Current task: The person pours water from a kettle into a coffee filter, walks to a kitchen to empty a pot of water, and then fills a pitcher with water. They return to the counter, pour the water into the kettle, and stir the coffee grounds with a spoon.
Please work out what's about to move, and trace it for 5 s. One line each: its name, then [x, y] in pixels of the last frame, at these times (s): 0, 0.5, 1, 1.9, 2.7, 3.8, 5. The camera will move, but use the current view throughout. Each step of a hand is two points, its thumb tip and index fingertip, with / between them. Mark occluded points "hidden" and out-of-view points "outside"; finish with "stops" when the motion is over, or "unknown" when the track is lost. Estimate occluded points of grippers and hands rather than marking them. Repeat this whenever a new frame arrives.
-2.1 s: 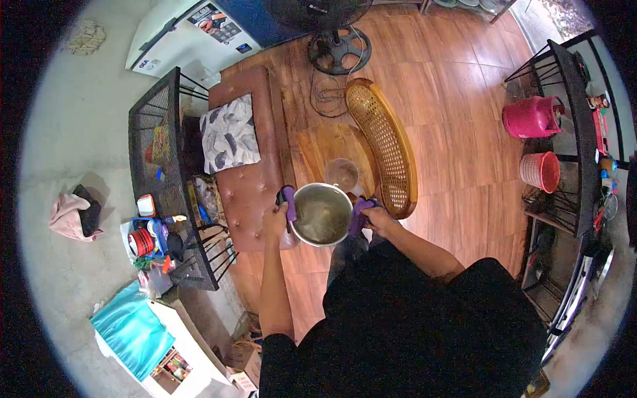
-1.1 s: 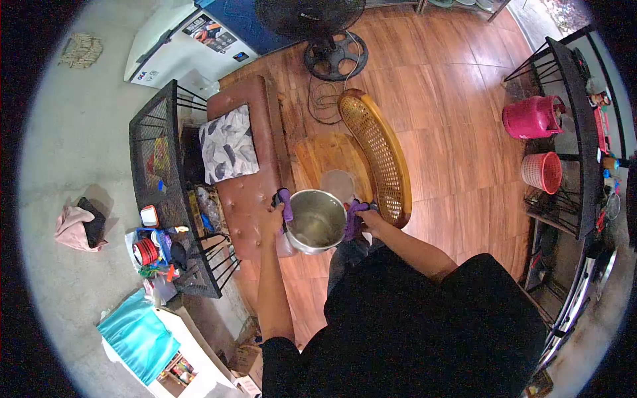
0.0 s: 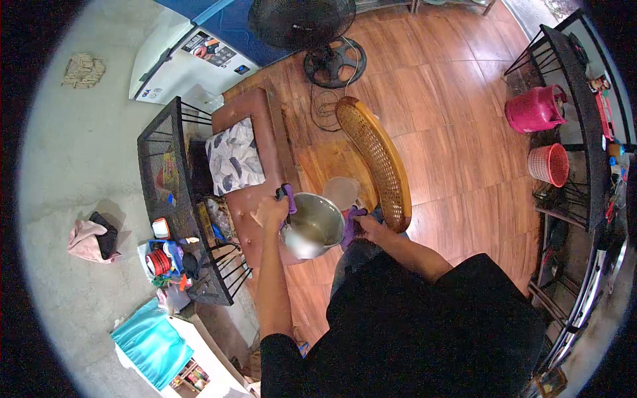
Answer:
aluminum cooking pot: [313, 226] [312, 222] [316, 220] [306, 220] [315, 282] [495, 355] [582, 344]
purple and black cloth: [288, 198] [295, 184] [305, 167] [323, 172] [286, 302] [518, 320] [563, 339]
purple and black cloth: [351, 226] [349, 227] [347, 227] [332, 233] [352, 272] [478, 364] [573, 358]
left hand: [285, 198]/[273, 202] [291, 184]/[278, 186] [303, 167]/[295, 167] [317, 170]/[311, 168] [286, 310]/[283, 310] [521, 320]/[517, 316] [566, 337]/[565, 336]
right hand: [351, 215]/[349, 219] [351, 215]/[346, 219] [349, 214]/[347, 218] [341, 219]/[339, 218] [350, 271]/[351, 265] [479, 368]/[476, 369] [574, 359]/[572, 360]

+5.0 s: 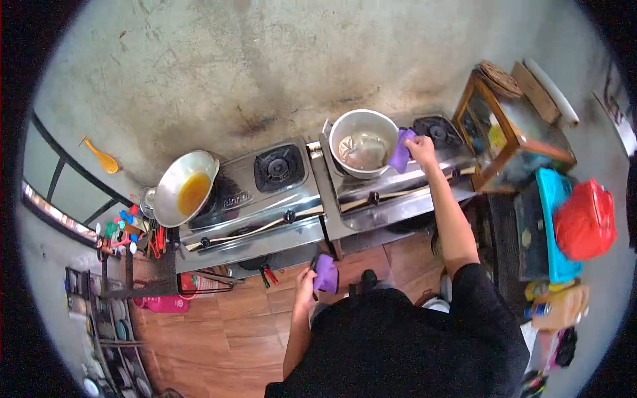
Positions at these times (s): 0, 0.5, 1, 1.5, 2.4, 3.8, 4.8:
aluminum cooking pot: [363, 143] [356, 131] stops
purple and black cloth: [324, 274] [316, 269] [316, 266] [294, 275] [245, 288] [269, 271] [336, 272]
purple and black cloth: [402, 150] [387, 122] [394, 114] [356, 159] [247, 179] [300, 193] [352, 280]
left hand: [316, 273]/[319, 269] [305, 274]/[307, 275] [306, 270]/[308, 272] [284, 279]/[286, 277] [238, 294]/[241, 292] [263, 277]/[265, 275] [337, 272]/[341, 270]
right hand: [405, 141]/[409, 149] [384, 115]/[388, 119] [402, 104]/[406, 108] [373, 154]/[365, 151] [260, 155]/[256, 153] [303, 198]/[299, 192] [355, 280]/[357, 272]

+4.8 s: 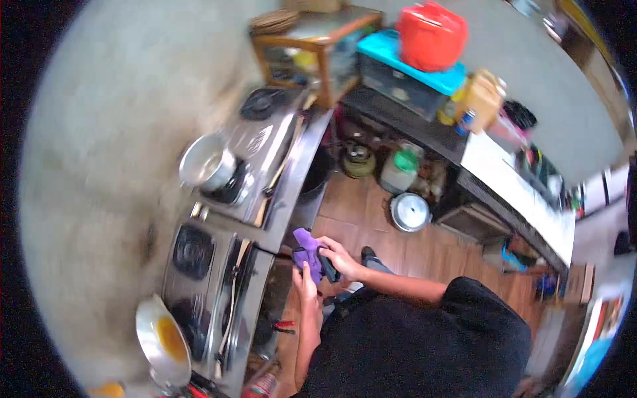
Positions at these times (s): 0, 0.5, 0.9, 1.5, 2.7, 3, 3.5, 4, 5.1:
purple and black cloth: [304, 263] [431, 186] hidden hidden hidden hidden hidden hidden hidden
purple and black cloth: [317, 253] [447, 208] hidden hidden hidden hidden hidden hidden hidden
left hand: [304, 262]/[306, 257] [435, 196]/[436, 194] [454, 159]/[454, 167] [510, 238]/[509, 240] [523, 350]/[520, 346] [505, 397]/[505, 394] outside outside outside
right hand: [319, 250]/[313, 245] [444, 217]/[443, 202] [476, 206]/[482, 198] [490, 252]/[484, 248] outside/[499, 397] outside outside outside outside

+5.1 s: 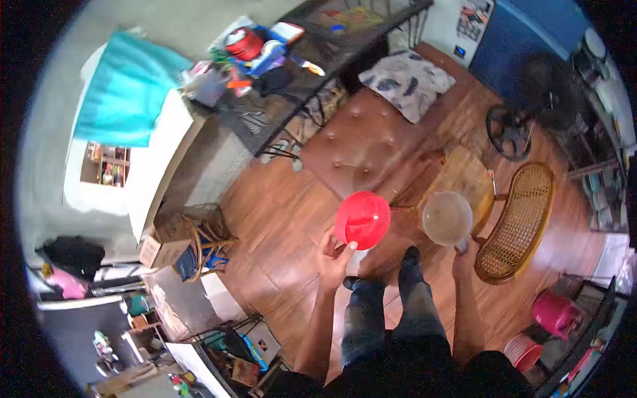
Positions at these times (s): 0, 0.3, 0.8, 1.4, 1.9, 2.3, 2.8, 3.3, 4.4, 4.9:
clear plastic pitcher: [447, 219] [360, 249] [235, 294] [162, 297] [144, 308] [133, 311] [122, 308] [117, 312] [107, 299] [102, 283]
round red pitcher lid: [362, 220] [266, 307] [183, 323] [139, 313] [127, 324] [121, 321] [112, 318] [110, 319] [102, 300] [98, 282]
left hand: [354, 243]/[342, 224] [276, 333]/[247, 314] [200, 340]/[179, 328] [144, 313]/[136, 309] [131, 322]/[125, 320] [124, 317]/[121, 317] [115, 316]/[113, 317] [111, 318]/[109, 317] [103, 303]/[104, 302] [98, 286]/[99, 283]
right hand: [469, 239]/[463, 232] [385, 266]/[377, 256] [229, 288]/[230, 287] [150, 289]/[154, 295] [134, 303]/[136, 306] [126, 306]/[129, 309] [116, 304]/[118, 306] [113, 309]/[114, 311] [104, 297]/[105, 298] [99, 281]/[100, 282]

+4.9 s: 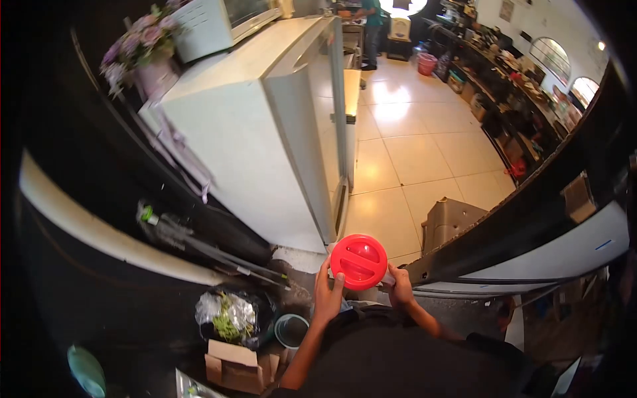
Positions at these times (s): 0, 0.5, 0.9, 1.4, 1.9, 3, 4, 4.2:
clear plastic pitcher: [360, 273] [384, 191] [402, 147] [423, 123] [442, 101] [493, 80] [430, 42] [418, 38]
round red pitcher lid: [358, 262] [391, 168] [411, 126] [432, 105] [447, 85] [494, 69] [432, 32] [418, 28]
left hand: [343, 275]/[330, 260] [371, 204]/[363, 185] [369, 174]/[367, 169] [413, 125]/[403, 117] [430, 105]/[425, 102] [474, 77]/[471, 79] [427, 49]/[425, 52] [415, 53]/[414, 56]
right hand: [392, 265]/[379, 268] [415, 197]/[407, 196] [429, 158]/[421, 155] [448, 128]/[441, 125] [460, 105]/[456, 104] [502, 80]/[500, 83] [441, 41]/[437, 41] [425, 36]/[422, 37]

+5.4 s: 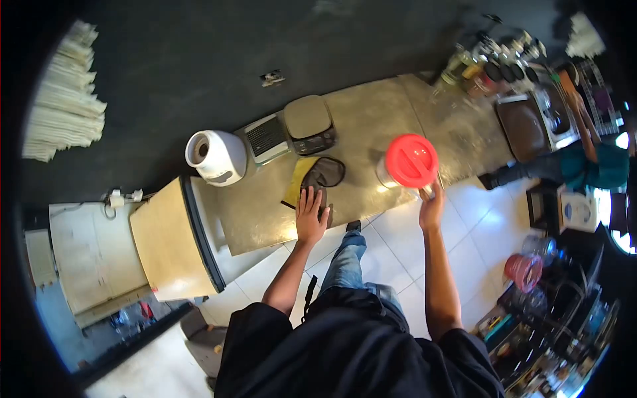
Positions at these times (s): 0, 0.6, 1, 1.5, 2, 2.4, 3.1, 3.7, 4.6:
small black gooseneck kettle: [515, 394] [515, 394] [515, 394] [515, 394] [515, 394] [516, 394] [495, 397] [494, 347] [394, 255]
left hand: [331, 207]/[325, 190] [423, 313]/[417, 315] [445, 376]/[435, 372] [484, 381]/[483, 379] [506, 391]/[504, 389] [520, 384]/[518, 383] outside [496, 344]/[478, 355] [407, 246]/[370, 243]
right hand: [438, 183]/[432, 177] [416, 333]/[406, 334] [422, 377]/[411, 379] [456, 388]/[451, 388] outside [511, 397]/[511, 394] [496, 390]/[499, 383] [499, 339]/[502, 333] [408, 254]/[410, 261]

